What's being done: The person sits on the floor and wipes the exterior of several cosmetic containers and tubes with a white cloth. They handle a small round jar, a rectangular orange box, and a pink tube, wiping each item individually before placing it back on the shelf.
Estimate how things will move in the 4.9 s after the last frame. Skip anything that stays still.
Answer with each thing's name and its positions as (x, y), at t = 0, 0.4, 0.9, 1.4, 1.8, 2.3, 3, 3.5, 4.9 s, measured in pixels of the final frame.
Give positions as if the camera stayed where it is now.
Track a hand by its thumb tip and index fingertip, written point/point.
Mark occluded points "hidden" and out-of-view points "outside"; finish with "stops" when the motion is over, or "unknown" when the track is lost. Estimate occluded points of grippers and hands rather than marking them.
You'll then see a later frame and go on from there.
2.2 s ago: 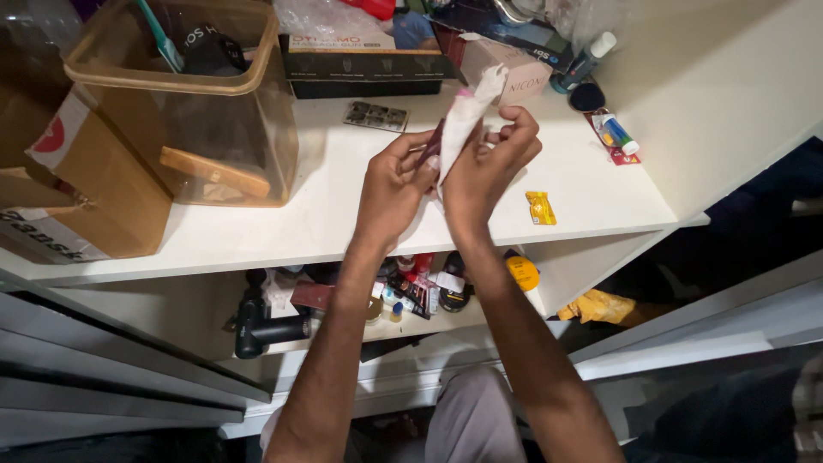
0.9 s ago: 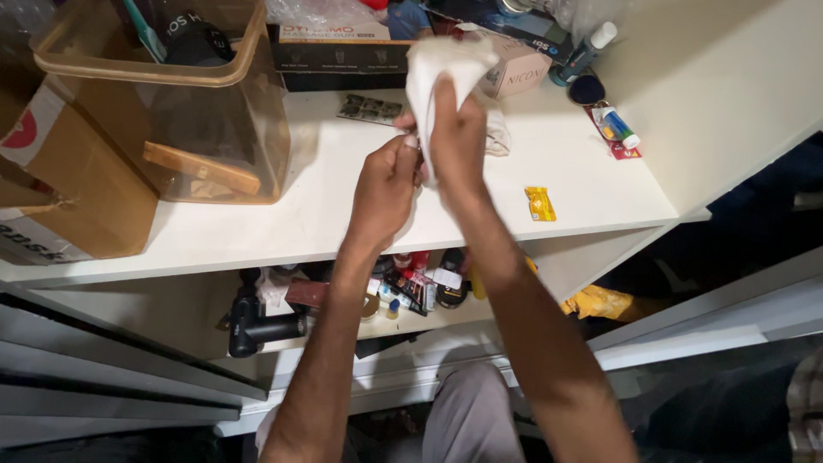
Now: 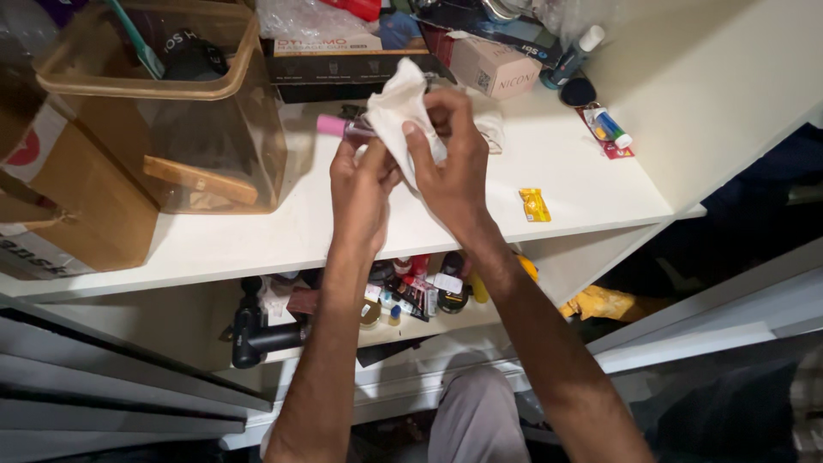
white cloth: (404, 116) (399, 139) (405, 152) (428, 131) (425, 120) (444, 122) (440, 99) (441, 110) (433, 117)
small bottle with pink cap: (358, 130) (351, 127) (360, 127) (379, 122) hidden hidden hidden hidden hidden
left hand: (384, 140)/(383, 128) (368, 138)/(387, 129) (367, 134)/(399, 135) (386, 139)/(406, 136) (409, 149)/(420, 135) (420, 160)/(430, 140) (413, 160)/(425, 127) (412, 170)/(426, 137) (382, 136)/(416, 164)
right hand: (409, 130)/(420, 109) (393, 154)/(407, 143) (394, 158)/(405, 149) (414, 134)/(416, 127) (430, 122)/(449, 94) (430, 85)/(412, 98) (417, 88)/(408, 85) (406, 102)/(401, 94) (403, 93)/(391, 98)

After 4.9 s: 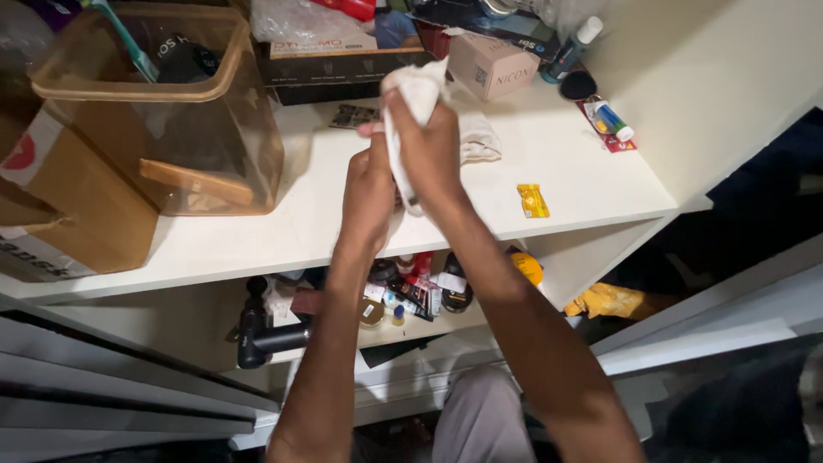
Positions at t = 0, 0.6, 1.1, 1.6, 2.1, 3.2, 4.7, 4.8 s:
white cloth: (414, 109) (430, 100) (433, 120) (455, 119) stops
small bottle with pink cap: hidden (401, 155) (390, 121) (440, 122) (516, 266) (513, 301) (504, 301) (504, 301)
blue and green tube with white cap: (612, 121) (612, 121) (612, 121) (612, 121) (612, 121) (612, 121) (593, 123) (586, 119)
left hand: (377, 134)/(412, 162) (387, 132)/(411, 175) (396, 135)/(412, 149) (437, 163)/(442, 142) (503, 285)/(482, 266) (505, 318)/(506, 303) (452, 153)/(430, 134) (453, 154)/(431, 135)
right hand: (395, 90)/(384, 96) (425, 66)/(406, 98) (425, 80)/(477, 40) (418, 138)/(426, 123) (494, 267)/(505, 249) (507, 304)/(510, 301) (594, 131)/(587, 111) (587, 125)/(585, 105)

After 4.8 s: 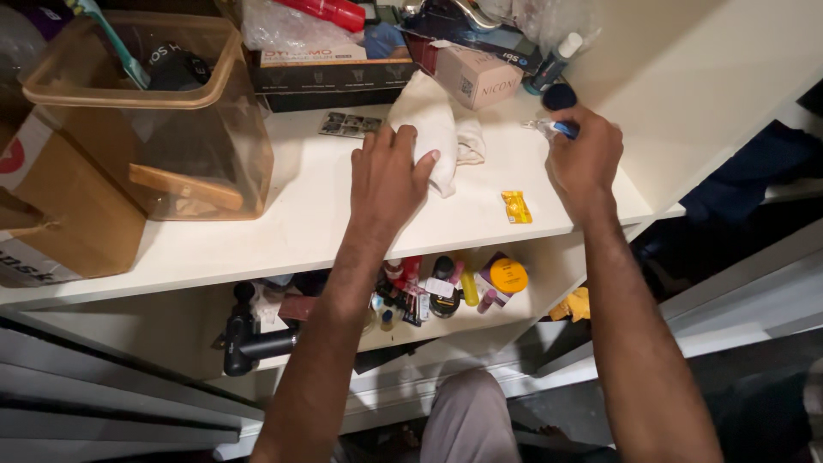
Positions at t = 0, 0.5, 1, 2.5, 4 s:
white cloth: (432, 126) (432, 126) (411, 129) (409, 160) (420, 160)
blue and green tube with white cap: (559, 127) (412, 149) (378, 143) (385, 155) (379, 151)
left hand: (434, 159)/(412, 141) (407, 133)/(402, 123) (362, 127)/(371, 127) (376, 135)/(385, 140) (371, 134)/(379, 144)
right hand: (560, 132)/(557, 113) (408, 147)/(414, 130) (414, 154)/(427, 128) (402, 158)/(401, 151) (414, 162)/(406, 146)

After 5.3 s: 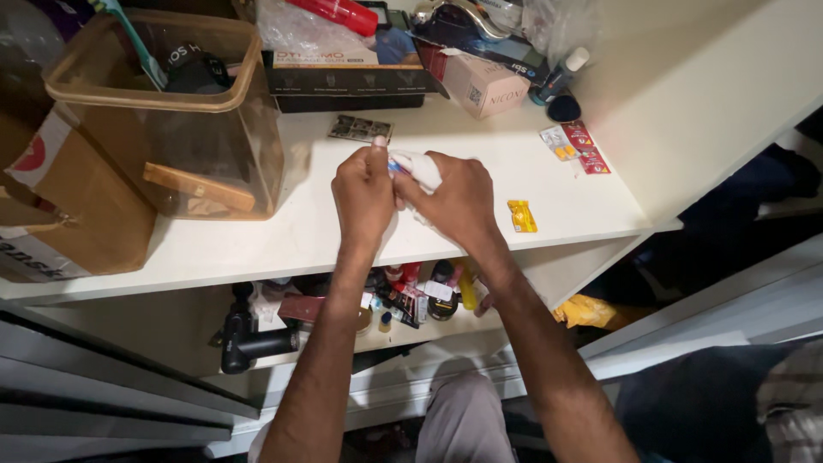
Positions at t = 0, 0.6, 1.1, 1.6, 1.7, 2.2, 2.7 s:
blue and green tube with white cap: (393, 166) (404, 179) (405, 174) (404, 174) (401, 173) (391, 163) (389, 162)
right hand: (395, 177)/(410, 163) (406, 167)/(402, 166) (410, 162)/(405, 171) (407, 162)/(402, 160) (408, 162)/(404, 168) (400, 170)/(403, 151) (395, 179)/(407, 158)

